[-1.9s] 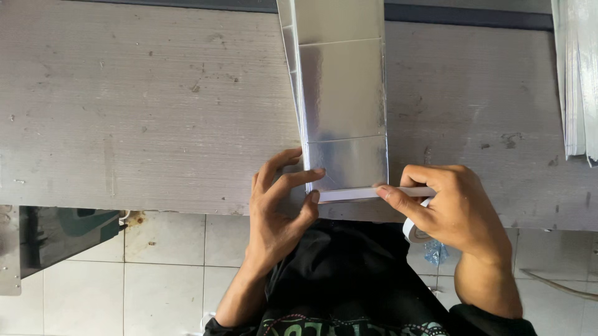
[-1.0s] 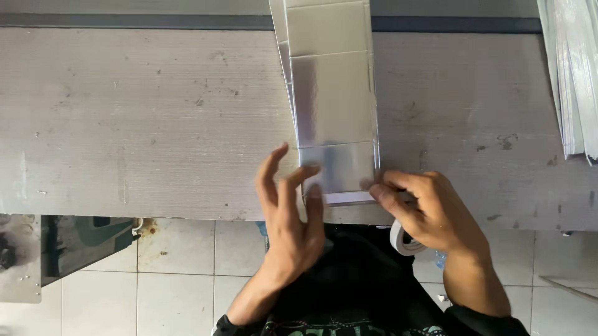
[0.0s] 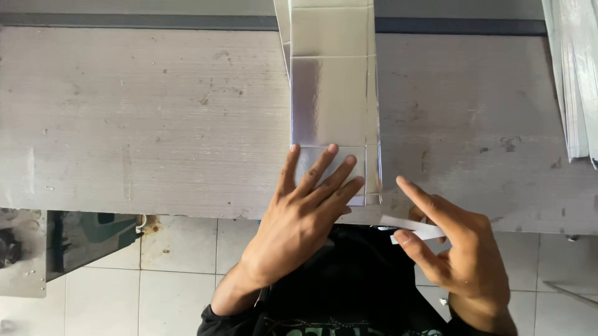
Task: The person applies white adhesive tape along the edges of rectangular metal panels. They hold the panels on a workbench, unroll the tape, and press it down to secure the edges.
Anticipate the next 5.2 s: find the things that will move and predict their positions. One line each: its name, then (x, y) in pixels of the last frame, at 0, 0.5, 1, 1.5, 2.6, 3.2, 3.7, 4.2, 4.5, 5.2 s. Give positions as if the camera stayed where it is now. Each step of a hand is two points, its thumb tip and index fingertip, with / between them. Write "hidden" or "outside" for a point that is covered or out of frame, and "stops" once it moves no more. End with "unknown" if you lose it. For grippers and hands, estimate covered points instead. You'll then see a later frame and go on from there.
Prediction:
white tape roll: (419, 233) (422, 261) (447, 251) (460, 248) (470, 247) (410, 253) (398, 254) (369, 242) (362, 243) (358, 238)
creased silver panel: (329, 105) (331, 97) (400, 107) (421, 100) (514, 112) (223, 98) (220, 101) (242, 101) stops
left hand: (345, 205)/(362, 178) (358, 196)/(365, 187) (383, 227)/(382, 193) (347, 202)/(343, 178) (379, 251)/(377, 218) (228, 161)/(224, 161) (216, 166)/(178, 144) (265, 182)/(254, 150) (262, 186)/(243, 147) (313, 197)/(320, 178)
right hand: (400, 231)/(403, 183) (404, 235)/(401, 238) (466, 211)/(472, 239) (465, 203)/(472, 226) (501, 221)/(551, 218) (409, 249)/(406, 255) (392, 236)/(391, 243) (346, 200)/(355, 208) (337, 196)/(349, 206) (337, 195)/(346, 200)

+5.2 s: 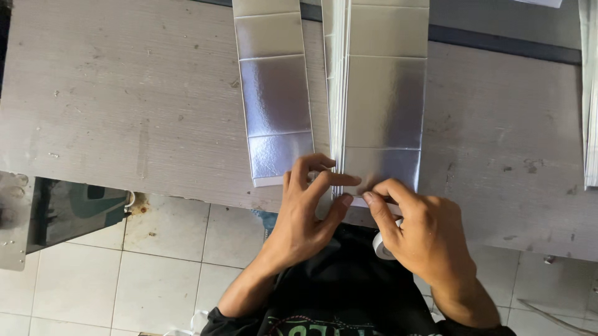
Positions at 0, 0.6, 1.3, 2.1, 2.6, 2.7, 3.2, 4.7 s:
white tape roll: (387, 243) (445, 237) (437, 241) (439, 242) (484, 300) (466, 280) (432, 258) (373, 239)
creased silver panel: (386, 103) (386, 103) (386, 103) (386, 103) (386, 103) (386, 103) (368, 90) (274, 84)
left hand: (348, 197)/(356, 179) (347, 196)/(356, 179) (349, 196)/(358, 178) (409, 194)/(422, 149) (421, 204)/(422, 153) (398, 214)/(425, 164) (375, 179)/(373, 164) (340, 198)/(346, 182)
right hand: (369, 198)/(376, 203) (420, 208)/(446, 225) (405, 203)/(434, 222) (429, 194)/(437, 224) (497, 316)/outside (489, 327)/(456, 260) (439, 260)/(437, 268) (357, 198)/(362, 203)

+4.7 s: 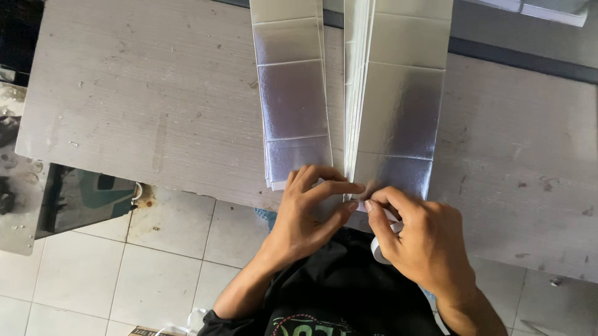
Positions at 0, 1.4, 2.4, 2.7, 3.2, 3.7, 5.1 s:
white tape roll: (385, 246) (442, 244) (442, 251) (445, 250) (486, 299) (459, 281) (408, 267)
creased silver panel: (402, 108) (402, 108) (402, 108) (402, 108) (402, 108) (406, 104) (362, 76)
left hand: (354, 203)/(361, 187) (354, 203)/(364, 189) (410, 206)/(436, 161) (423, 203)/(446, 162) (424, 204)/(441, 161) (412, 219)/(432, 190) (314, 178)/(331, 163)
right hand: (372, 204)/(376, 210) (418, 211)/(443, 231) (437, 200)/(448, 231) (448, 197)/(461, 232) (505, 315)/outside (476, 315)/(468, 220) (393, 259)/(393, 218)

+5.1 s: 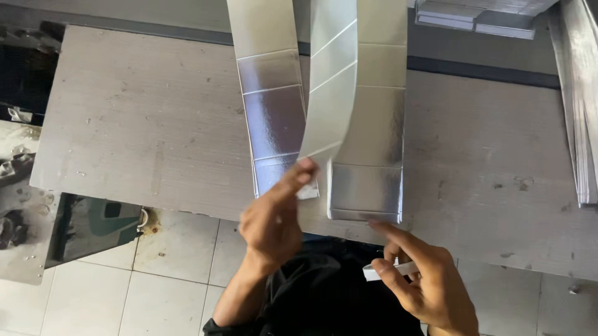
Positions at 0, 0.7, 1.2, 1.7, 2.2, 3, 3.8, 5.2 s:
white tape roll: (391, 270) (394, 271) (361, 251) (361, 250) (384, 249) (420, 247) (419, 251) (443, 278)
creased silver panel: (331, 98) (248, 107) stops
left hand: (291, 189)/(305, 175) (286, 190)/(292, 185) (323, 205)/(335, 199) (334, 210)/(337, 200) (335, 211)/(336, 201) (339, 208)/(339, 199) (338, 214)/(354, 196) (374, 223)/(397, 183)
right hand: (376, 263)/(374, 224) (385, 254)/(386, 263) (350, 212)/(352, 216) (350, 210)/(354, 216) (352, 208)/(359, 208) (397, 216)/(418, 233) (395, 218)/(413, 235) (454, 304)/(436, 221)

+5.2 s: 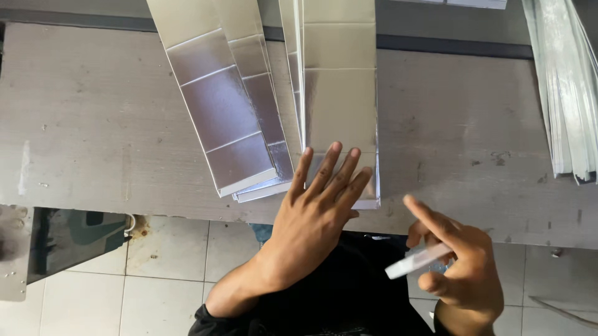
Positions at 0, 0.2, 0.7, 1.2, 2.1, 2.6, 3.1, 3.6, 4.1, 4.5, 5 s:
white tape roll: (419, 261) (406, 266) (382, 256) (384, 254) (329, 235) (327, 235) (328, 235) (407, 224) (391, 232) (388, 232) (395, 234)
creased silver panel: (341, 108) (339, 111) (293, 69) (220, 105) (228, 112) stops
left hand: (352, 212)/(370, 169) (349, 221)/(365, 182) (246, 164)/(274, 134) (238, 192)/(252, 179) (291, 200)/(304, 192) (295, 203)/(307, 194) (305, 207)/(309, 196) (306, 206)/(311, 194) (308, 205)/(313, 192) (314, 201)/(313, 194) (308, 196)/(315, 188)
right hand: (428, 287)/(410, 205) (410, 269)/(382, 217) (355, 248)/(353, 202) (377, 248)/(374, 220) (317, 206)/(322, 211) (315, 203)/(323, 209) (321, 203)/(326, 208) (369, 221)/(377, 209) (372, 205)/(388, 217) (364, 203)/(382, 213) (368, 204)/(391, 217)

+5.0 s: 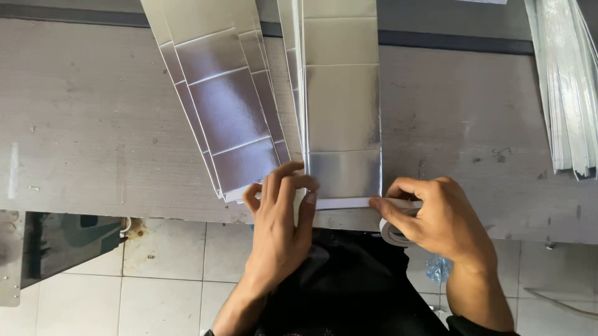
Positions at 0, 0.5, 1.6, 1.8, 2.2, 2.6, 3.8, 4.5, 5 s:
white tape roll: (397, 232) (399, 229) (400, 258) (395, 268) (362, 245) (366, 246) (334, 236) (374, 231) (402, 228)
creased silver panel: (343, 106) (343, 106) (223, 93) (95, 132) (196, 111) stops
left hand: (308, 196)/(316, 188) (384, 191)/(392, 149) (128, 161)/(129, 136) (53, 251)/(73, 251) (319, 220)/(310, 193) (327, 215)/(318, 193) (300, 201)/(315, 187) (312, 207)/(311, 188) (309, 205)/(314, 191)
right hand: (370, 203)/(392, 215) (396, 195)/(415, 218) (400, 256)/(399, 257) (392, 257)/(384, 253) (339, 243)/(353, 244) (357, 227)/(360, 237) (320, 199)/(330, 209) (313, 206)/(336, 194) (382, 213)/(399, 226)

